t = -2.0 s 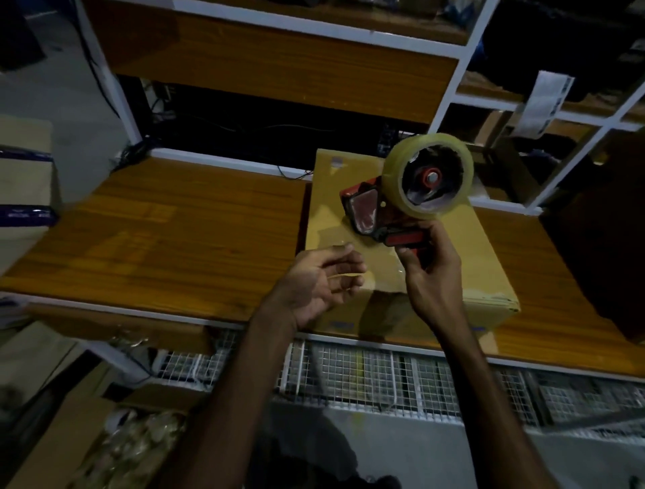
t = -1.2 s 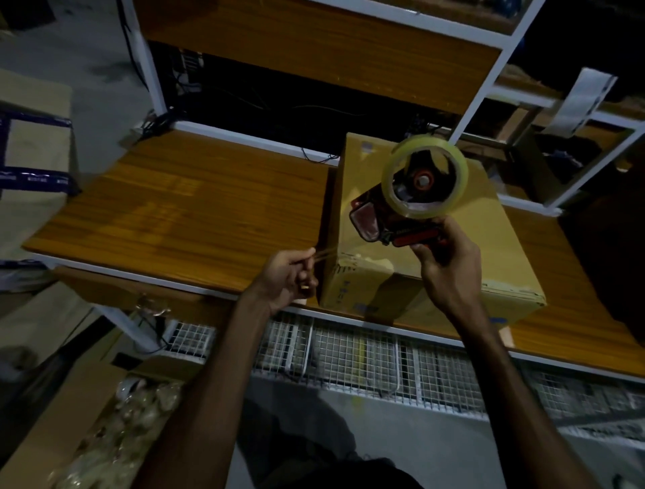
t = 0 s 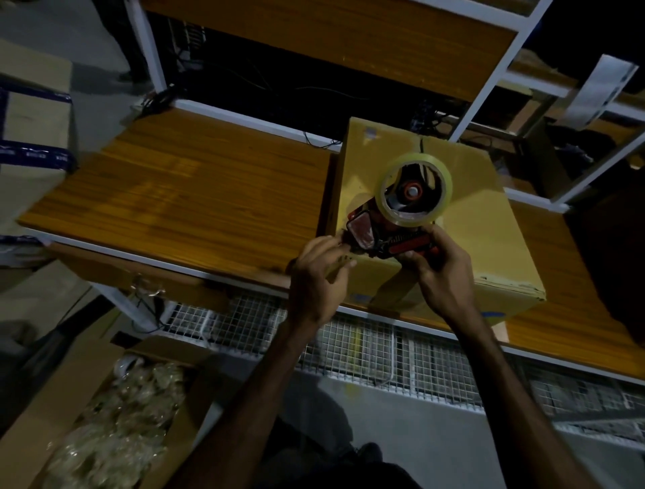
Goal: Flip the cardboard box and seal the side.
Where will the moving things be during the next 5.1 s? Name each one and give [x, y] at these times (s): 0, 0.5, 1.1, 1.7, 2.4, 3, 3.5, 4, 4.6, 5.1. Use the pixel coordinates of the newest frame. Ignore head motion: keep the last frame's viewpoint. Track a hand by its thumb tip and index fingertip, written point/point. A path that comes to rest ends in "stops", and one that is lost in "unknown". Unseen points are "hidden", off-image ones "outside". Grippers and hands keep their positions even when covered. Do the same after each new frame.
red tape dispenser with tape roll: [399, 214] [391, 215] [536, 248] [590, 272] [589, 274] [620, 300] [612, 309] [561, 301] [581, 295] [547, 287]
left hand: [347, 263]/[344, 245] [330, 256]/[331, 244] [336, 256]/[338, 245] [429, 289]/[448, 275] [515, 298]/[527, 281] [515, 295]/[526, 279] [508, 294]/[522, 278] [513, 294]/[524, 277] [516, 293]/[522, 276] [528, 294]/[525, 278]
right hand: [408, 249]/[409, 226] [407, 251]/[409, 226] [547, 285]/[547, 262] [580, 310]/[588, 289] [589, 314]/[594, 294] [644, 339]/outside outside [583, 340]/[586, 309] [585, 330]/[592, 308] [546, 312]/[554, 287]

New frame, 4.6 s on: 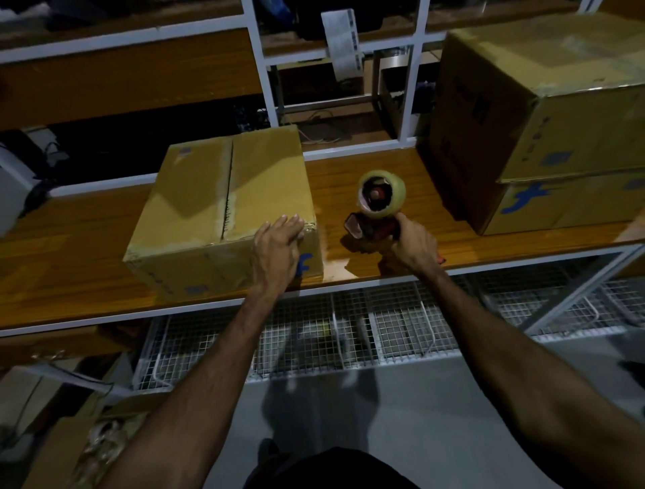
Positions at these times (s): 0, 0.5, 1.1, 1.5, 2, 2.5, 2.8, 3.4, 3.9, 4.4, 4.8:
left hand: [296, 236]/[298, 220] [301, 233]/[300, 220] [296, 240]/[298, 218] [293, 241]/[300, 219] [286, 250]/[296, 216] [286, 246]/[296, 217] [277, 252]/[292, 220] [231, 232]/[235, 214] [202, 230]/[203, 217] [184, 234]/[185, 220] [105, 282]/[122, 248]
right hand: [389, 242]/[390, 221] [376, 240]/[382, 215] [313, 252]/[321, 228] [321, 259]/[318, 221] [320, 237]/[317, 227] [321, 228]/[321, 225] [316, 239]/[311, 221] [306, 237]/[299, 229] [308, 240]/[305, 236] [318, 242]/[322, 242] [244, 233]/[244, 226]

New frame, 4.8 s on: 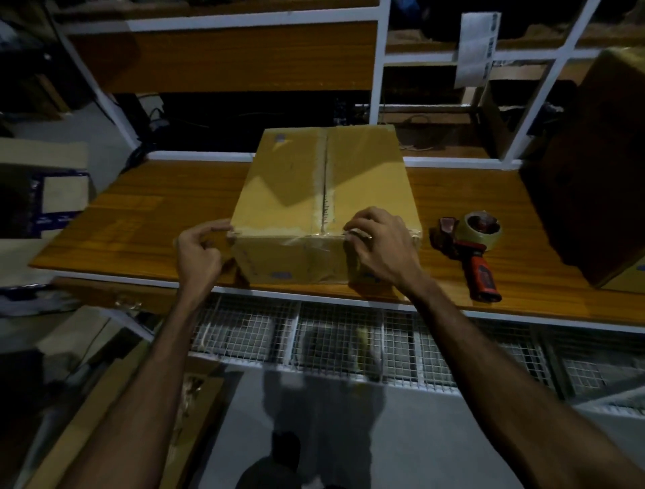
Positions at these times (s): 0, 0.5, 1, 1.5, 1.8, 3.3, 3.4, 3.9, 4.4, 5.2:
yellow cardboard box: [324, 202] [323, 203] [310, 203] [310, 203] [310, 203] [321, 203] [320, 202] [321, 203] [304, 202] [231, 203]
left hand: [210, 257]/[230, 227] [215, 250]/[230, 223] [236, 248]/[238, 230] [232, 246]/[238, 241] [242, 246]/[235, 240] [219, 248]/[224, 244] [217, 251]/[221, 245] [228, 247]/[232, 243] [232, 241]/[213, 215] [221, 255]/[191, 239]
right hand: [349, 236]/[348, 228] [276, 217]/[276, 216] [265, 218]/[266, 221] [251, 224]/[266, 225] [247, 225]/[268, 222] [416, 243]/[413, 231] [414, 244]/[415, 229] [397, 247]/[413, 232] [374, 250]/[387, 241] [257, 260]/[245, 252]

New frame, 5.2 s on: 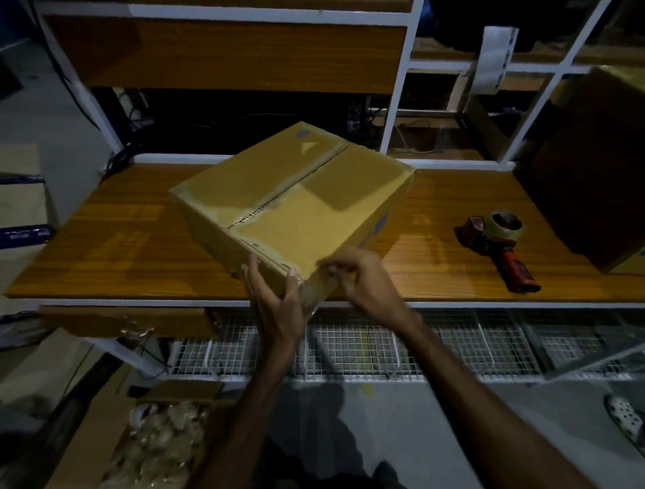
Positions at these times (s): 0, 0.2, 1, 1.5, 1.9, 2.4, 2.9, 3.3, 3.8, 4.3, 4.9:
yellow cardboard box: [293, 210] [297, 205] [322, 212] [303, 220] [305, 218] [362, 206] [367, 197] stops
red tape dispenser with tape roll: [499, 242] [499, 242] [499, 242] [499, 242] [499, 242] [499, 242] [499, 242] [501, 235] [500, 236] [525, 181] [453, 156]
left hand: [295, 267]/[253, 252] [320, 261]/[277, 245] [272, 249]/[251, 227] [281, 273]/[278, 256] [297, 277]/[278, 253] [282, 237]/[288, 223] [400, 226]/[396, 221] [465, 229]/[457, 216] [473, 211]/[466, 211] [486, 160]/[476, 206] [386, 197]/[404, 192]
right hand: [336, 269]/[320, 262] [385, 183]/[380, 175] [411, 234]/[424, 228] [287, 295]/[277, 287] [398, 202]/[403, 206] [444, 230]/[451, 223] [484, 234]/[481, 222] [497, 258]/[498, 240] [501, 257]/[498, 238] [498, 219]/[510, 200] [425, 193]/[440, 174]

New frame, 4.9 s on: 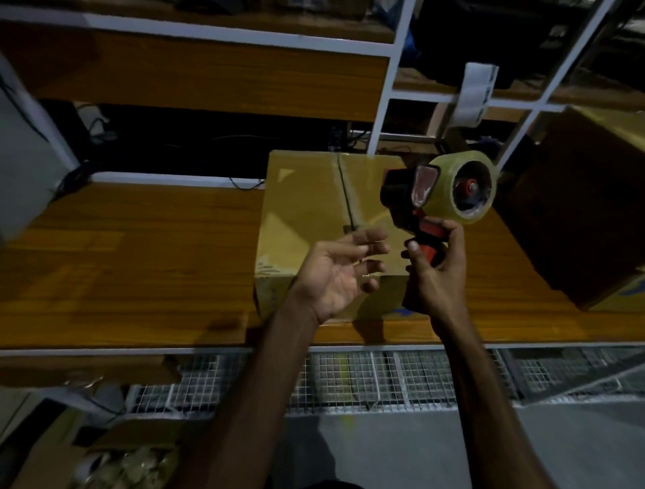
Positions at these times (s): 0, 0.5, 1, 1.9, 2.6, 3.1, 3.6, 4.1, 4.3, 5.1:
red tape dispenser with tape roll: [440, 205] [362, 207] [285, 216] [317, 213] [315, 219] [313, 218] [315, 218] [314, 219] [314, 220] [439, 228]
left hand: [369, 250]/[388, 243] [281, 248]/[282, 249] [236, 268]/[233, 269] [244, 289]/[241, 298] [260, 319]/[253, 315] [257, 283]/[249, 281] [253, 287]/[251, 283] [273, 285]/[249, 264] [267, 283]/[263, 269] [261, 283]/[259, 269]
right hand: [411, 241]/[426, 222] [342, 252]/[345, 234] [294, 257]/[295, 242] [327, 248]/[323, 226] [327, 253]/[321, 232] [324, 252]/[321, 232] [327, 254]/[323, 234] [327, 256]/[322, 234] [324, 256]/[322, 238] [450, 265]/[448, 241]

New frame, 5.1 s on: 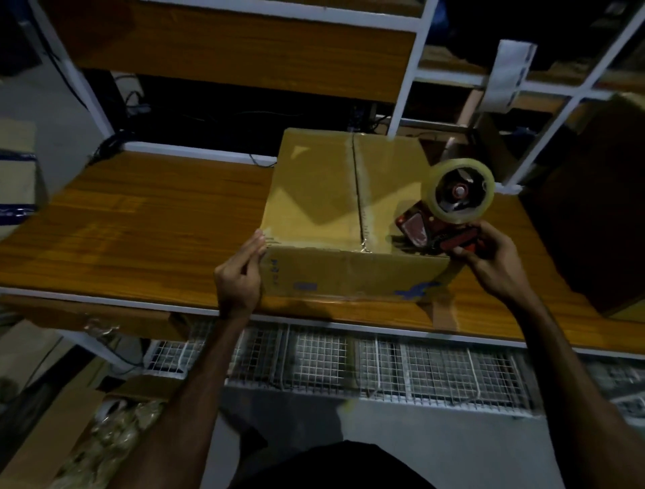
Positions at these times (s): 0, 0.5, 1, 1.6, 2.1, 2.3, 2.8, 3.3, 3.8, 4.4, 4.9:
red tape dispenser with tape roll: [446, 212] [486, 217] [487, 216] [552, 241] [507, 262] [498, 260] [493, 266] [499, 265] [482, 260] [507, 266] [507, 266]
left hand: [260, 250]/[260, 237] [268, 254]/[265, 235] [417, 260]/[415, 246] [402, 260]/[409, 246] [380, 251]/[389, 235] [383, 251]/[389, 235] [379, 252]/[383, 236] [381, 254]/[384, 239] [424, 266]/[435, 253] [442, 264]/[440, 252] [430, 269]/[439, 247]
right hand: [454, 250]/[454, 225] [484, 254]/[486, 233] [481, 254]/[483, 231] [548, 275]/[553, 254] [526, 294]/[518, 266] [516, 288]/[509, 262] [513, 295]/[502, 263] [502, 294]/[495, 265] [474, 283]/[477, 264] [433, 294]/[437, 270] [417, 311]/[434, 269]

